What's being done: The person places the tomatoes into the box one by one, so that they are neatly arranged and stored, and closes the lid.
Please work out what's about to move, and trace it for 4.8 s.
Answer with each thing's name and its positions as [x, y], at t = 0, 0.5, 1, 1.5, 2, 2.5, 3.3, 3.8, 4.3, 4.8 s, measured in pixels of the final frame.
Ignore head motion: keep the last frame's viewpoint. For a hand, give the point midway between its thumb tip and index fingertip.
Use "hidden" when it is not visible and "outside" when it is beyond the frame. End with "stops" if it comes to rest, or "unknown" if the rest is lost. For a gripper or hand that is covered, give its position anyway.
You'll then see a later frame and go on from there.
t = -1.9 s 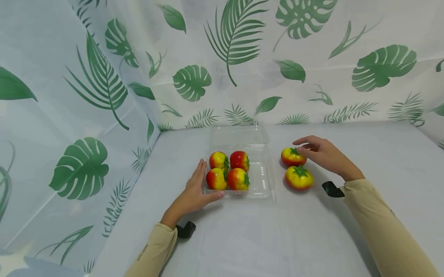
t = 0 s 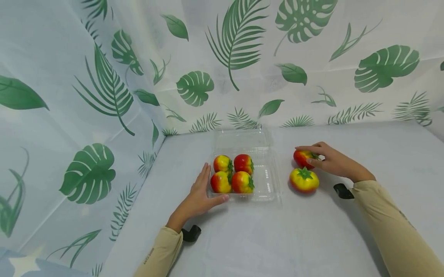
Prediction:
red and yellow tomato: [305, 158] [308, 156] [301, 145] [278, 146] [265, 156] [262, 162] stops
right hand: [308, 156] [311, 154] [305, 142] [284, 144] [271, 155] [267, 162] [267, 162] [277, 152] [297, 166] [302, 179]

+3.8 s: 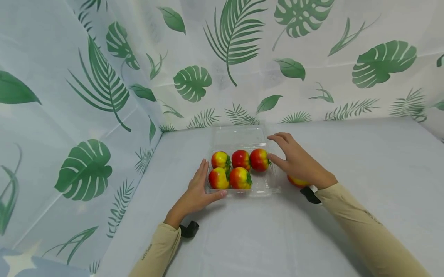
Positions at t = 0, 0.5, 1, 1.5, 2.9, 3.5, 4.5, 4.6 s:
red and yellow tomato: [298, 180] [298, 180] [298, 177] [289, 164] [261, 176] stops
right hand: [275, 148] [295, 162] [300, 175] [290, 159] [265, 176] [266, 178] [267, 176] [268, 172]

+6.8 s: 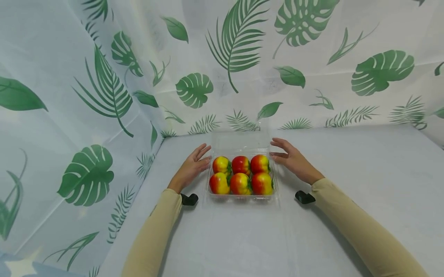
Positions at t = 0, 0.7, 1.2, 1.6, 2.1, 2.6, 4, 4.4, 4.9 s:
clear plastic box with hinged lid: [241, 162] [241, 157] [241, 160] [241, 170] stops
left hand: [215, 151] [216, 149] [217, 152] [216, 155] [216, 158] [209, 178] [213, 181] stops
right hand: [279, 147] [280, 145] [281, 149] [283, 151] [281, 159] [280, 159] [280, 164] stops

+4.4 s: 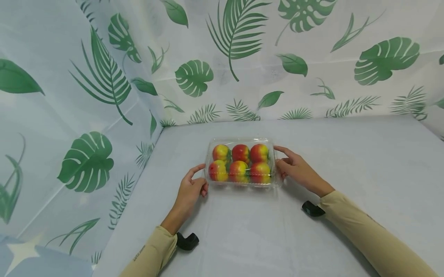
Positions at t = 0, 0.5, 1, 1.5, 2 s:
right hand: [281, 154] [281, 154] [281, 154] [281, 160] [281, 170]

